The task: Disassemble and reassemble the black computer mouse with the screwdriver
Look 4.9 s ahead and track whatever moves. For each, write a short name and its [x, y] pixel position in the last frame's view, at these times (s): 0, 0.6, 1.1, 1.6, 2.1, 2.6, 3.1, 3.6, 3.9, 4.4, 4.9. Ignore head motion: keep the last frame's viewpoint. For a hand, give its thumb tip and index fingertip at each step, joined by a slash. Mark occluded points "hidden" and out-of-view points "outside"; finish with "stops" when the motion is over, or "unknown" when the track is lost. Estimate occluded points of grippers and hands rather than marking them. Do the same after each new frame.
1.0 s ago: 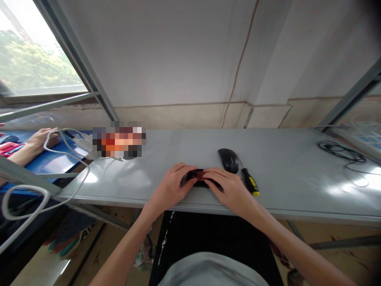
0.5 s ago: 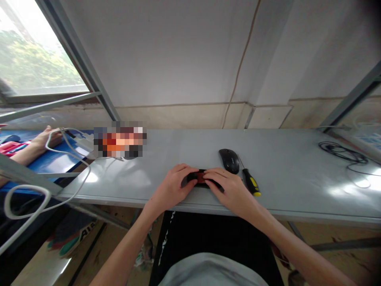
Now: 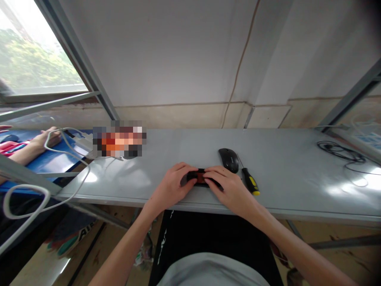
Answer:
black mouse top shell: [229, 160] [229, 160] [229, 160] [230, 160] [228, 158] [223, 157] [212, 159] [205, 172] [204, 175] stops
left hand: [194, 179]/[200, 172] [192, 177]/[198, 171] [199, 182]/[202, 170] [200, 170]/[204, 159] [216, 156]/[222, 153] [211, 153]/[212, 154] [208, 162]/[206, 151] [202, 180]/[200, 164] [202, 186]/[199, 169] stops
right hand: [208, 178]/[202, 178] [209, 177]/[204, 178] [210, 178]/[204, 178] [225, 162]/[221, 157] [222, 164]/[227, 154] [225, 163]/[219, 152] [222, 165]/[214, 156] [212, 179]/[206, 166] [213, 182]/[206, 171] stops

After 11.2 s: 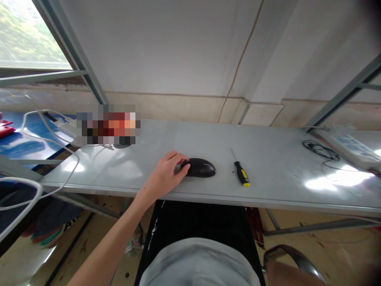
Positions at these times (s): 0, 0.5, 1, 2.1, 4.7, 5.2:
left hand: [187, 164]/[189, 163] [187, 164]/[189, 162] [191, 167]/[192, 162] [194, 175]/[195, 161] unknown

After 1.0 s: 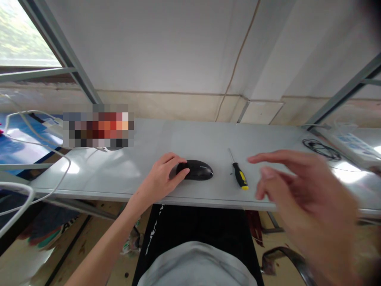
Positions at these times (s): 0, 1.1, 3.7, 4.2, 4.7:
left hand: [186, 170]/[187, 165] [190, 178]/[190, 163] unknown

